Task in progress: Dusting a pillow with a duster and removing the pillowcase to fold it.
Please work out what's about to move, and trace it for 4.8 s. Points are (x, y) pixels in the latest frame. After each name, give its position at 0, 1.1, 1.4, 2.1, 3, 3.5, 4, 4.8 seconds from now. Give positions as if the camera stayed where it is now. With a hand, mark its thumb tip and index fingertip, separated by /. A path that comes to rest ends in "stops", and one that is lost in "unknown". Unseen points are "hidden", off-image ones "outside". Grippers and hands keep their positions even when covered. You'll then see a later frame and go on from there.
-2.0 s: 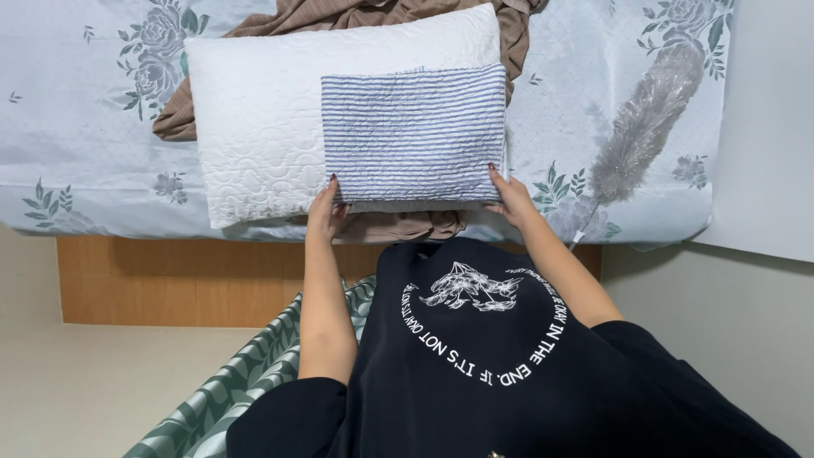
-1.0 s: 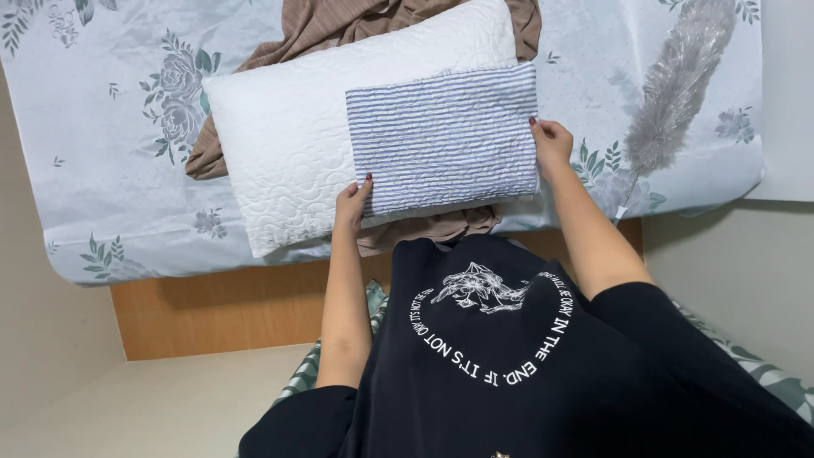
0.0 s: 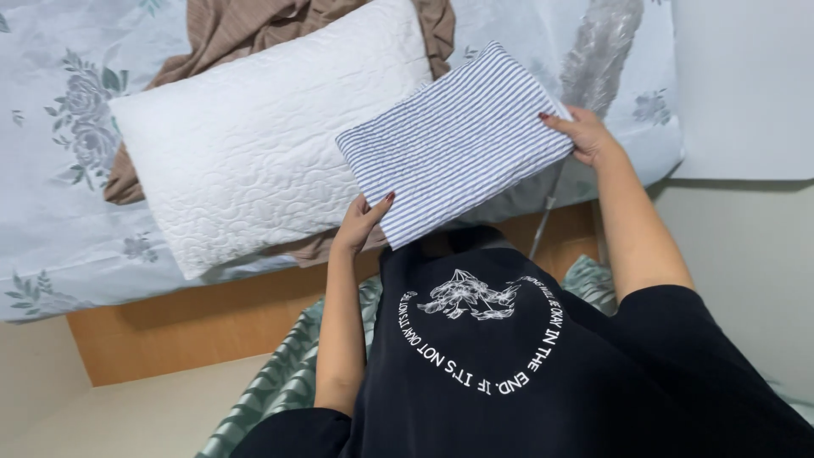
folded blue striped pillowcase: (454, 142) (509, 61) stops
fluffy gray duster: (594, 70) (582, 101) (611, 69) (339, 160) (277, 192) (318, 267) (281, 279) (275, 295)
left hand: (387, 200)/(388, 189) (479, 195)/(476, 192) (456, 208)/(455, 209) (366, 256)/(364, 250) (319, 260)/(317, 251) (316, 275)/(316, 267) (312, 292)/(315, 280) (318, 274)/(317, 265)
right hand: (543, 122)/(538, 113) (560, 172)/(569, 166) (599, 133)/(597, 144) (412, 183)/(410, 173) (364, 183)/(363, 176) (370, 235)/(369, 232) (338, 248)/(337, 244) (305, 257)/(289, 261)

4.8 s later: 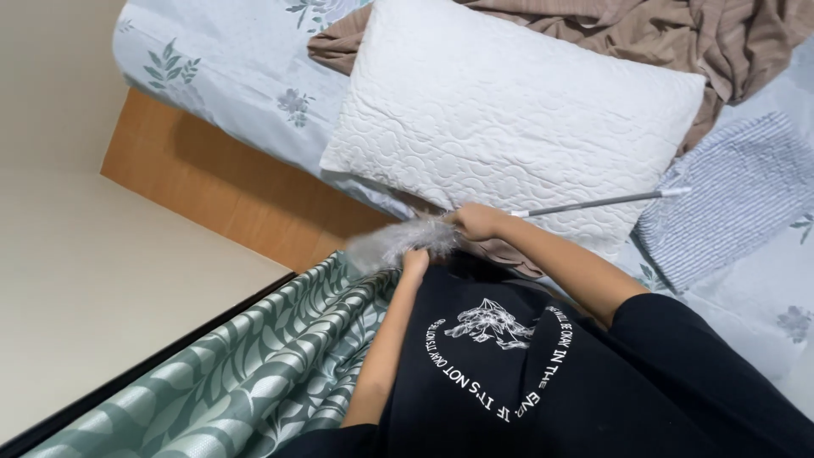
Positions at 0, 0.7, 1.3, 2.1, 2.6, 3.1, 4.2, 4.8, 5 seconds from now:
fluffy gray duster: (413, 242) (507, 181) (554, 194) (636, 130) (727, 129) outside (679, 210) (600, 306) (631, 290)
left hand: (425, 243)/(428, 234) (450, 220)/(447, 211) (491, 208)/(490, 170) (482, 206)/(483, 165) (482, 206)/(482, 166) (509, 230)/(468, 214) (532, 283)/(532, 273) (484, 282)/(487, 275) (496, 276)/(498, 267)
right hand: (462, 230)/(441, 221) (568, 234)/(568, 231) (621, 241)/(618, 236) (646, 207)/(647, 212) (717, 202)/(714, 209) (802, 238)/(803, 235) (680, 284)/(683, 278) (660, 357)/(654, 339) (691, 363)/(693, 341)

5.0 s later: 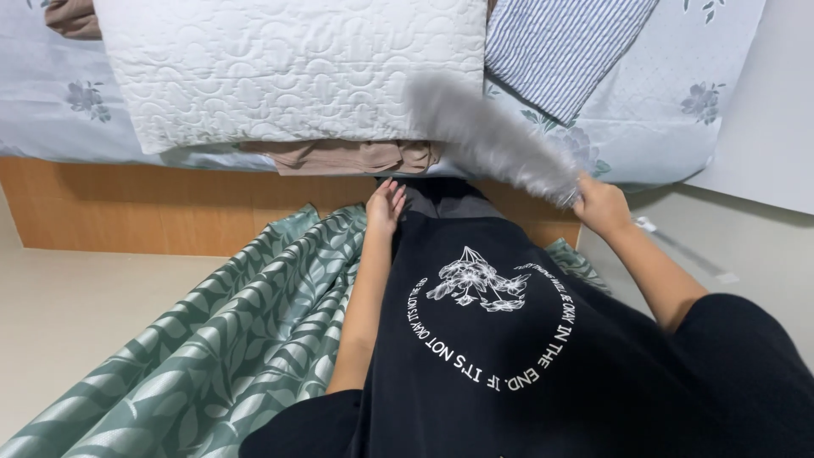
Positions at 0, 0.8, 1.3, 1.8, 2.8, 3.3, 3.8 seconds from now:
fluffy gray duster: (502, 146) (466, 187) (351, 39) outside (108, 56) (127, 64) (233, 46)
left hand: (387, 188)/(390, 177) (371, 182)/(377, 174) (291, 167)/(300, 159) (269, 198)/(278, 187) (255, 207)/(261, 196) (252, 189)/(259, 178) (275, 180)/(283, 172)
right hand: (578, 195)/(574, 172) (538, 230)/(529, 215) (393, 110)/(399, 104) (342, 82)/(343, 71) (225, 89)/(217, 74) (243, 94)/(228, 74) (323, 103)/(323, 90)

